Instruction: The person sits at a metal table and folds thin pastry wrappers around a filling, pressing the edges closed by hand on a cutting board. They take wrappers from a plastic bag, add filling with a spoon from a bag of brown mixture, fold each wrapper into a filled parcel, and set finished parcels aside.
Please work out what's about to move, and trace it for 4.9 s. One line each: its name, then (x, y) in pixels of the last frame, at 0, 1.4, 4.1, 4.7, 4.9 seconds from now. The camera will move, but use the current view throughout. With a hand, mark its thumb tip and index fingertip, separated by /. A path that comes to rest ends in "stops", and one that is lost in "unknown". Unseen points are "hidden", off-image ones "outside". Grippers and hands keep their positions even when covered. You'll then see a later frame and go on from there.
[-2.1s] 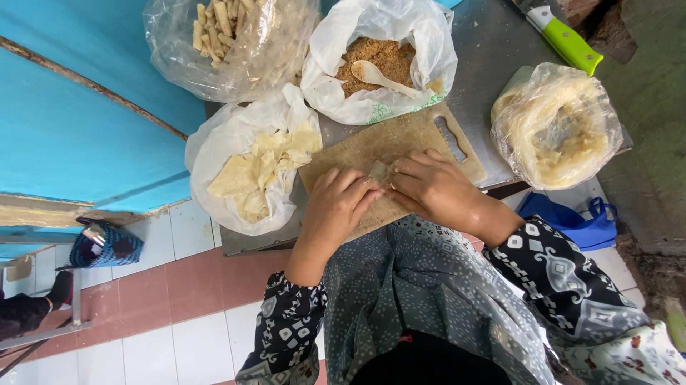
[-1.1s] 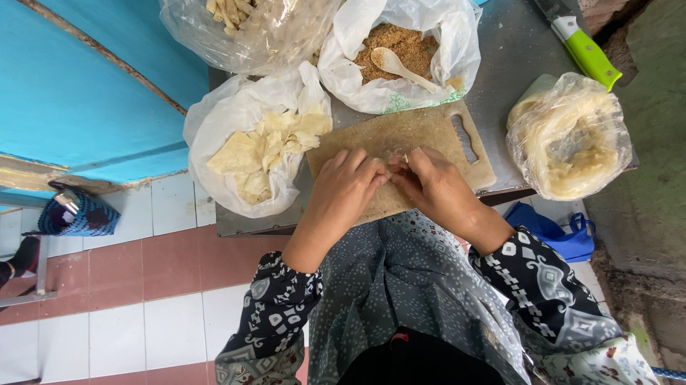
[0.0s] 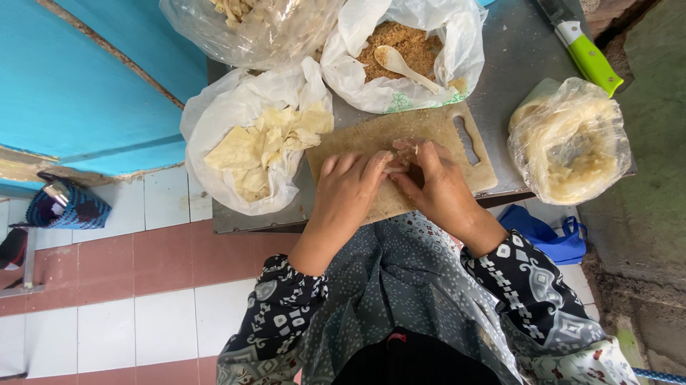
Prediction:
left hand: (383, 177)/(386, 153) (377, 156)/(383, 129) (273, 147)/(258, 126) (243, 138)/(224, 131) (238, 126)/(230, 118)
right hand: (394, 176)/(399, 145) (398, 165)/(398, 131) (646, 284)/(650, 266) (257, 153)/(239, 135) (247, 140)/(243, 121)

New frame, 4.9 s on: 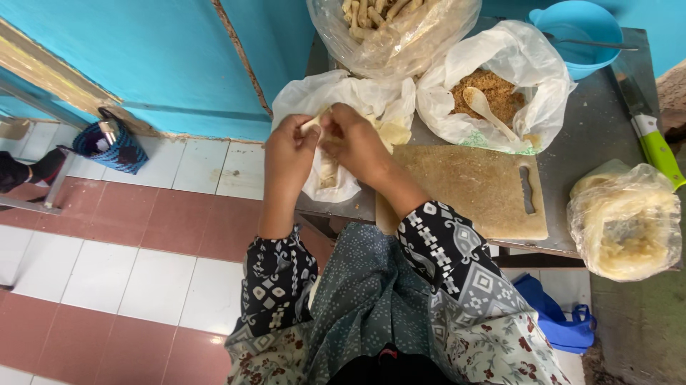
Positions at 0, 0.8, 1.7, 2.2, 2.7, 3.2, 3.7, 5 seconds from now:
triangular pastry wrapper: (325, 128) (347, 110) (363, 112) (394, 158) (374, 158) (449, 161) (452, 171) (446, 180)
left hand: (318, 128)/(312, 119) (315, 125)/(298, 106) (298, 121)/(305, 119) (384, 152)/(395, 140) (357, 146)/(400, 132) (410, 174)/(421, 155) (417, 197)/(425, 181) (426, 206)/(427, 194)
right hand: (323, 144)/(327, 126) (352, 100)/(357, 90) (384, 93)/(381, 77) (411, 161)/(409, 149) (400, 188)/(405, 160) (451, 186)/(450, 175) (445, 206)/(443, 194) (451, 201)/(455, 189)

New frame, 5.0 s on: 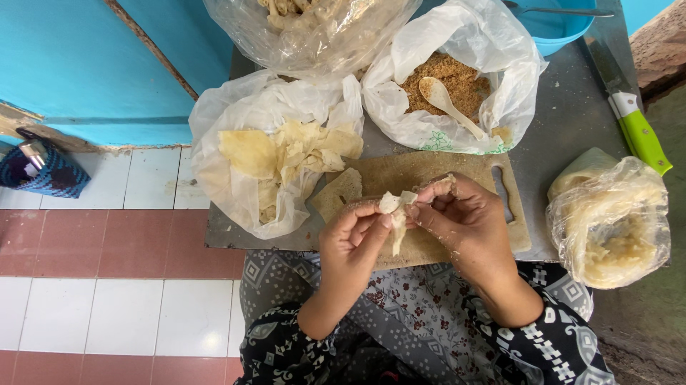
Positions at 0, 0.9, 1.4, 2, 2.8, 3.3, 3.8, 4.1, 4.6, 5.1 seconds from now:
triangular pastry wrapper: (399, 214) (396, 201) (403, 205) (353, 213) (353, 213) (353, 213) (353, 213) (353, 213) (353, 213) (439, 220)
pale ragged pastry wrapper: (390, 211) (327, 197) (256, 126) (245, 129) hidden hidden hidden hidden hidden hidden
yellowish pastry wrapper stack: (249, 152) (249, 152) (249, 152) (249, 152) (249, 152) (245, 132) (252, 134) (252, 137) (240, 156) (240, 156)
small pastry wrapper scrap: hidden hidden hidden hidden hidden hidden (287, 115) (311, 100) (372, 163) (438, 209)
pale pastry wrapper piece: hidden hidden hidden (271, 148) (315, 140) (279, 121) hidden hidden hidden hidden
left hand: (388, 222)/(389, 207) (287, 199)/(291, 189) (265, 136)/(229, 103) (246, 135)/(218, 84) (297, 139)/(291, 117) (226, 130)/(228, 123) (270, 162)/(280, 151) (269, 166)/(276, 146) (359, 165)/(362, 156) (427, 216)/(420, 208)
right hand: (416, 212)/(419, 198) (440, 187)/(442, 177) (417, 225)/(415, 200) (305, 172)/(278, 161) (329, 134)/(320, 109) (296, 124)/(289, 117) (301, 122)/(294, 114) (317, 95)/(314, 93) (386, 153)/(378, 143) (456, 212)/(460, 201)

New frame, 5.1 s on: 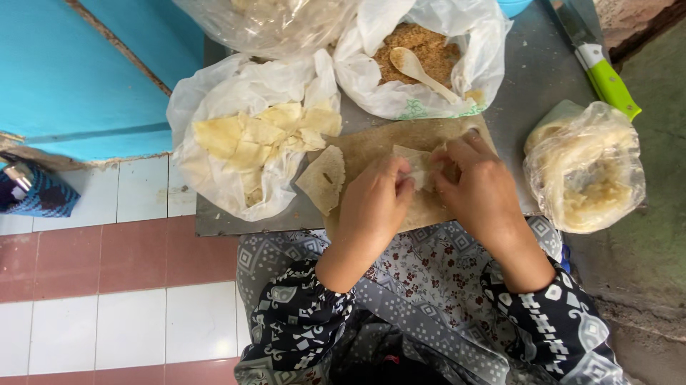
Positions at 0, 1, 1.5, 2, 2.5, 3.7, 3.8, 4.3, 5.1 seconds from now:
cream plastic spoon: (419, 74) (419, 74) (419, 74) (419, 74) (419, 74) (419, 74) (419, 74) (419, 74) (441, 57)
triangular pastry wrapper: (414, 167) (398, 177) (411, 196) (423, 202) (426, 203) (386, 193) stops
left hand: (411, 179)/(403, 173) (368, 175)/(368, 169) (387, 195)/(384, 189) (385, 196)/(370, 183) (384, 194)/(381, 180) (371, 193)/(356, 192) (372, 194)/(357, 197) (371, 194)/(362, 191) (369, 193)/(361, 193)
right hand: (438, 172)/(441, 161) (419, 195)/(426, 185) (431, 233)/(428, 208) (589, 223)/(588, 224) (619, 215)/(598, 214) (426, 200)/(398, 165) (422, 200)/(394, 168) (422, 207)/(396, 170) (482, 57)/(478, 49)

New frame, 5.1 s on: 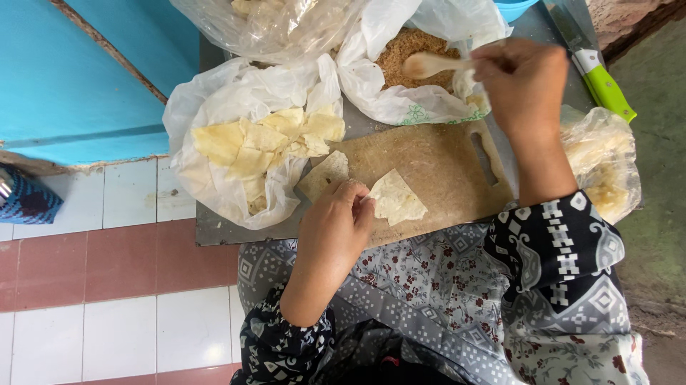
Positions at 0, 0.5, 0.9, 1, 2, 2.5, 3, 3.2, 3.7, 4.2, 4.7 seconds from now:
cream plastic spoon: (442, 64) (449, 67) (455, 154) (443, 182) (426, 190) (446, 106) stops
left hand: (371, 200)/(363, 199) (370, 197)/(364, 196) (364, 198)/(358, 202) (365, 198)/(359, 201) (384, 202)/(378, 201) (383, 203)/(377, 202) (383, 201)/(375, 198) (384, 201)/(376, 198) (384, 200)/(376, 197) (383, 201)/(367, 193) (383, 203)/(383, 194)
right hand: (481, 64)/(478, 57) (494, 59)/(485, 59) (516, 146)/(507, 144) (503, 173)/(496, 170) (451, 220)/(449, 212) (451, 157)/(454, 144) (418, 219)/(427, 209) (416, 219)/(425, 216) (432, 224)/(425, 213) (397, 196)/(392, 174) (404, 225)/(397, 204)

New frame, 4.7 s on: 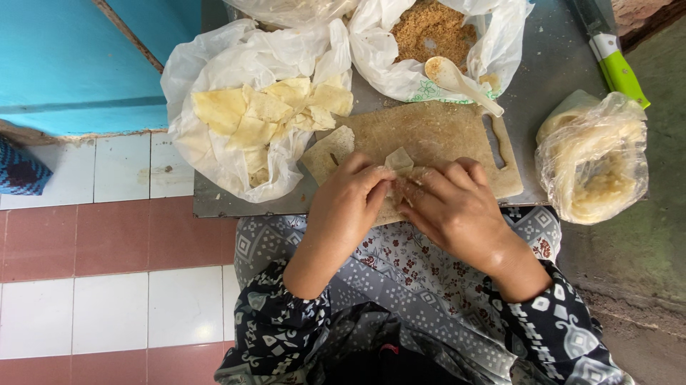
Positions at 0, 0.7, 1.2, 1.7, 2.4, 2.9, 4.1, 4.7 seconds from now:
left hand: (388, 184)/(388, 174) (393, 174)/(385, 166) (389, 179)/(378, 174) (386, 185)/(387, 171) (388, 183)/(382, 173) (382, 190)/(386, 166) (168, 102)/(166, 94) (208, 100)/(207, 93)
right hand: (407, 207)/(402, 185) (403, 183)/(409, 175) (404, 182)/(414, 178) (407, 196)/(409, 175) (404, 189)/(413, 173) (404, 185)/(413, 154) outside (241, 79)/(223, 8)

